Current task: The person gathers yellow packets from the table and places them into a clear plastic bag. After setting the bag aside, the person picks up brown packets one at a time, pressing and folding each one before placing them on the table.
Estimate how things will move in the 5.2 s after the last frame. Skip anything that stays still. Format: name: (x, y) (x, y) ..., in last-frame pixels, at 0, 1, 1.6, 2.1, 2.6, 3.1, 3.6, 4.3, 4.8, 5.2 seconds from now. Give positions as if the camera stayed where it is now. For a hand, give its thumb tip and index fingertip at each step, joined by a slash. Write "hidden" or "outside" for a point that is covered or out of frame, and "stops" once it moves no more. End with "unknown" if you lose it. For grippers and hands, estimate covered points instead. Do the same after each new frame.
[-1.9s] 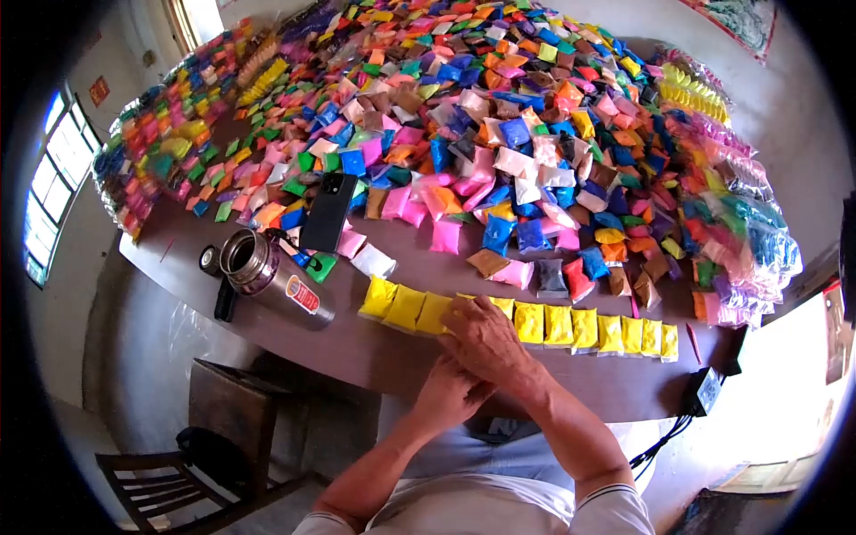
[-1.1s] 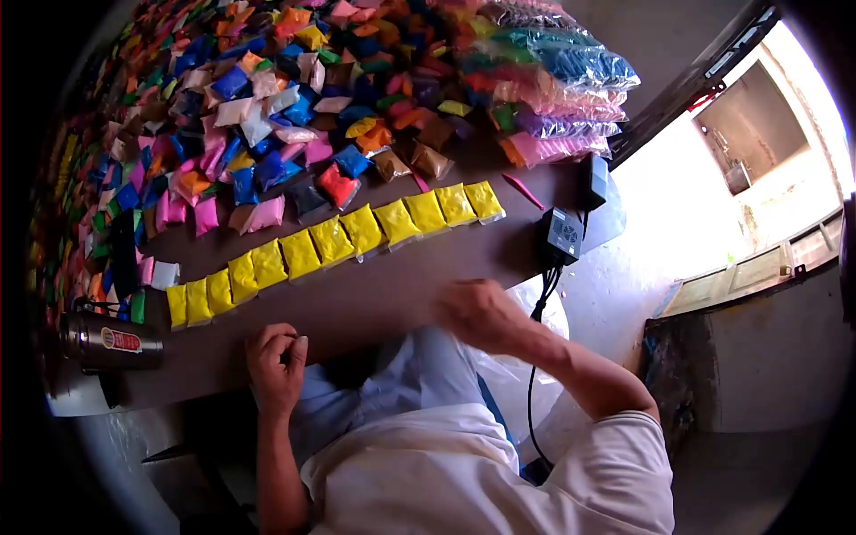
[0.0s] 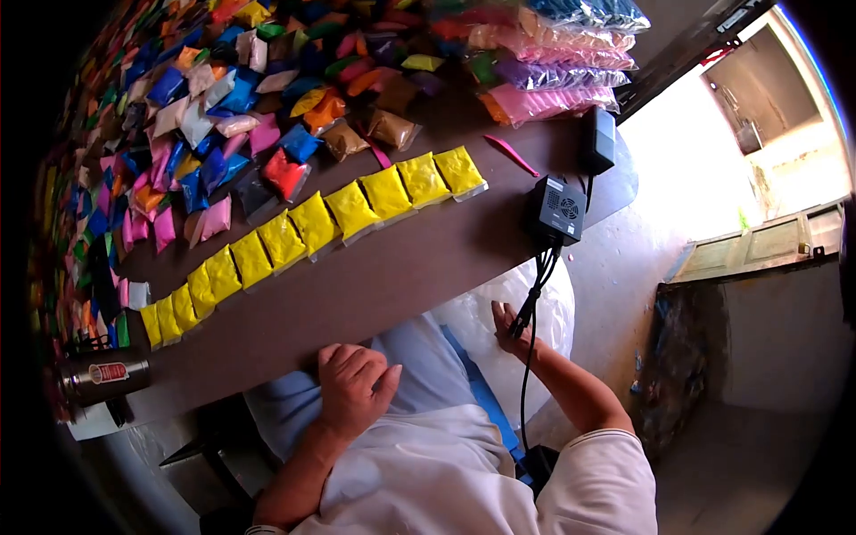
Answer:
clear plastic bag: hidden hidden (620, 336) (581, 278) (220, 371) (223, 392) (218, 400) (203, 392) (244, 375) (242, 390)
left hand: (397, 367)/(384, 375) (395, 379)/(382, 381) (350, 360)/(356, 377) (344, 363)/(353, 384) (209, 409)/(254, 407) (179, 417)/(218, 389) (205, 424)/(221, 406) (190, 435)/(219, 437) (201, 447)/(229, 451) (210, 442)/(235, 446)
right hand: (498, 325)/(494, 301) (539, 372)/(533, 360) (654, 292)/(645, 284) (716, 234)/(707, 215) (263, 350)/(256, 349) (259, 381)/(262, 370) (265, 444)/(196, 380) (236, 379)/(229, 342) (326, 250)/(313, 251) (303, 264)/(312, 205)

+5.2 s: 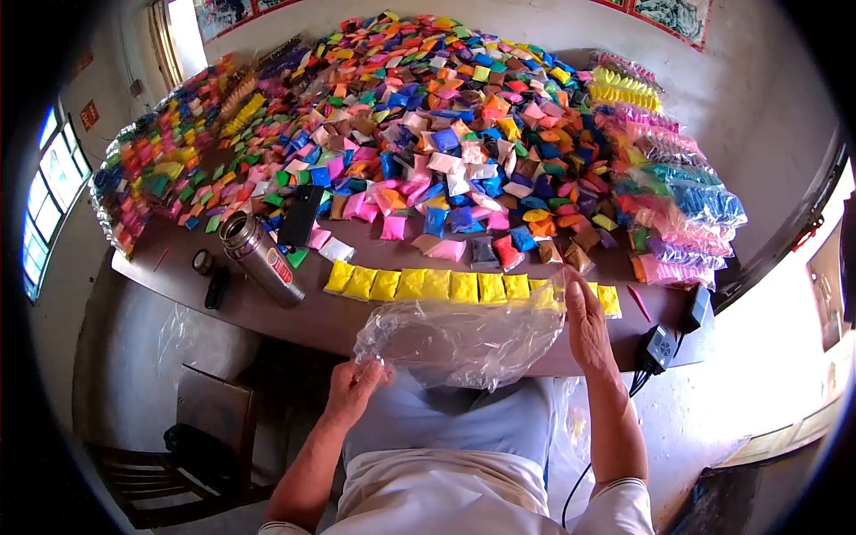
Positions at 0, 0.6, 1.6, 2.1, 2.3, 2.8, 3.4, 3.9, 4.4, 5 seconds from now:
clear plastic bag: (461, 341) (454, 339) (484, 345) (487, 349) (471, 354) (517, 341) (494, 342) (483, 344) (490, 344) (466, 332)
left hand: (379, 365)/(380, 386) (388, 381)/(392, 377) (417, 380)/(416, 366) (413, 361)/(421, 351) (418, 362)/(423, 354) (414, 369)/(418, 358) (427, 355)/(425, 342) (401, 350)/(401, 342) (416, 346)/(412, 342) (403, 351)/(399, 342)
right hand: (569, 286)/(561, 270) (542, 333)/(543, 326) (479, 391)/(484, 386) (464, 393)/(467, 386) (444, 388)/(457, 378) (458, 375)/(439, 356) (425, 373)/(412, 326) (488, 369)/(484, 348) (464, 364)/(465, 328) (455, 353)/(453, 336)

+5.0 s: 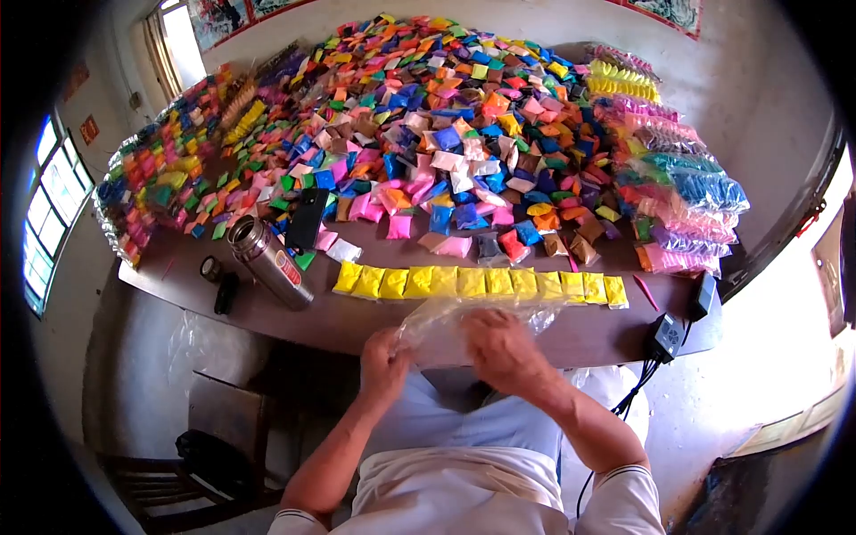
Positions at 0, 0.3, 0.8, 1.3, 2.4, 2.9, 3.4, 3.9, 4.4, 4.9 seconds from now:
clear plastic bag: (475, 325) (477, 337) (480, 337) (483, 334) (492, 342) (483, 343) stops
left hand: (413, 347)/(409, 338) (414, 348)/(411, 341) (422, 347)/(419, 355) (424, 345)/(420, 351) (420, 337)/(427, 337) (423, 340)/(420, 334) (417, 332)/(415, 331) (414, 331)/(410, 328) stops
right hand: (465, 346)/(462, 330) (504, 344)/(510, 329) (482, 358)/(495, 331) (501, 361)/(499, 323) (459, 371)/(445, 349) (434, 368)/(431, 325) (437, 365)/(438, 350) (427, 365)/(417, 345) (423, 360)/(419, 344) (413, 349)/(414, 333)

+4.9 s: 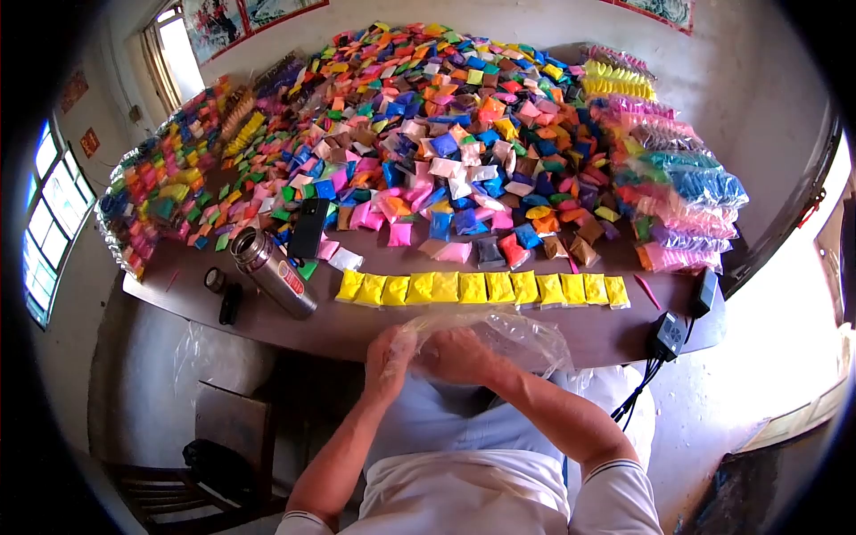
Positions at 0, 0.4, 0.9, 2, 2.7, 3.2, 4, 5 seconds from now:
yellow packet: (617, 290) (617, 290) (617, 290) (617, 290) (615, 290) (597, 282) (635, 292) (438, 358)
yellow packet: (595, 289) (595, 289) (595, 289) (595, 289) (595, 289) (592, 289) (625, 296) (446, 357)
left hand: (410, 336)/(414, 331) (413, 335)/(411, 328) (405, 337)/(408, 329) (409, 334)/(410, 343) (409, 342)/(410, 353) (407, 340)/(410, 354) (408, 339)/(412, 351) (416, 340)/(422, 338)
right hand: (416, 354)/(416, 339) (418, 365)/(416, 336) (495, 357)/(485, 331) (450, 383)/(444, 375) (620, 312)/(620, 283) (612, 292)/(608, 275) (651, 296)/(636, 283) (440, 370)/(447, 348)

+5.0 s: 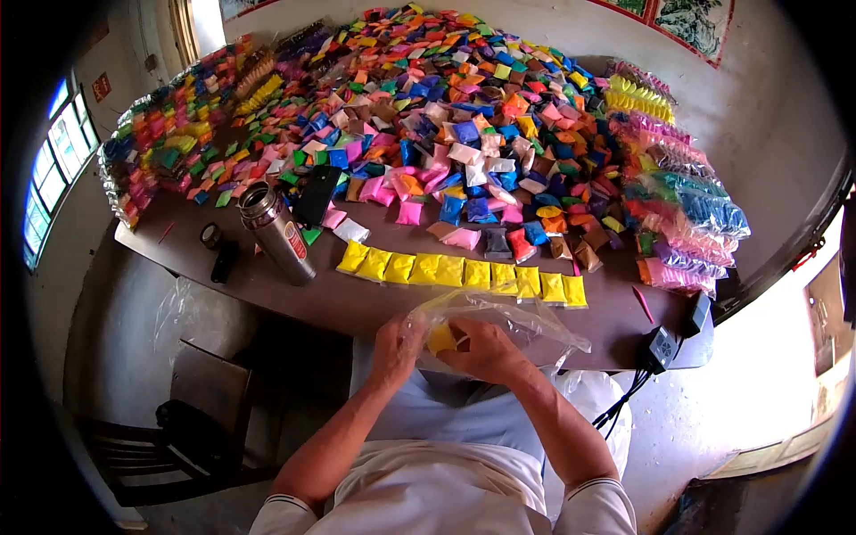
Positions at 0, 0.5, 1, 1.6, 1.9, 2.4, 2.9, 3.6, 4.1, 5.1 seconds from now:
yellow packet: (574, 290) (574, 290) (574, 290) (574, 290) (572, 287) (558, 281) (556, 276) (514, 344) (471, 333) (466, 336)
yellow packet: (552, 286) (552, 286) (552, 286) (552, 286) (552, 286) (552, 286) (552, 280) (492, 348) (461, 335) (454, 336)
right hand: (440, 352)/(449, 331) (438, 356)/(449, 334) (435, 353)/(447, 339) (598, 305)/(594, 288) (575, 304)/(570, 282) (569, 296)/(565, 272) (559, 291)/(557, 264) (511, 357)/(511, 325) (467, 349)/(478, 335) (574, 270)/(573, 256)

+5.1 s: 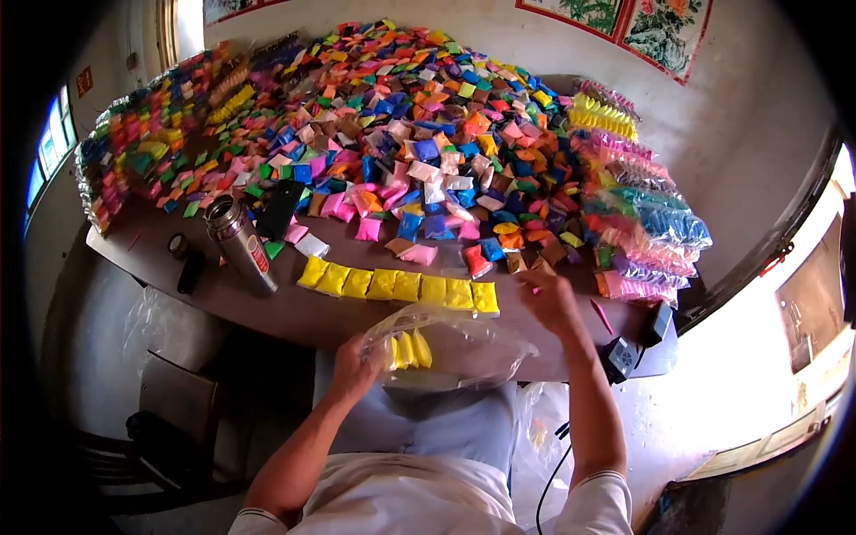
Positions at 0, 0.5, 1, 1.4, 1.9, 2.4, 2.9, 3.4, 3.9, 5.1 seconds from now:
yellow packet: (486, 297) (488, 297) (460, 288) (508, 274) (464, 374) (442, 348) stops
yellow packet: (460, 294) (460, 294) (455, 291) (503, 278) (452, 379) (433, 347) stops
right hand: (528, 285)/(527, 270) (490, 313)/(487, 288) (464, 313)/(463, 285) (500, 290)/(511, 268) (457, 398)/(468, 372) (437, 353)/(452, 343) (444, 355)/(452, 359) (532, 323)/(517, 321) (439, 303)/(434, 279) (428, 289)/(421, 260)

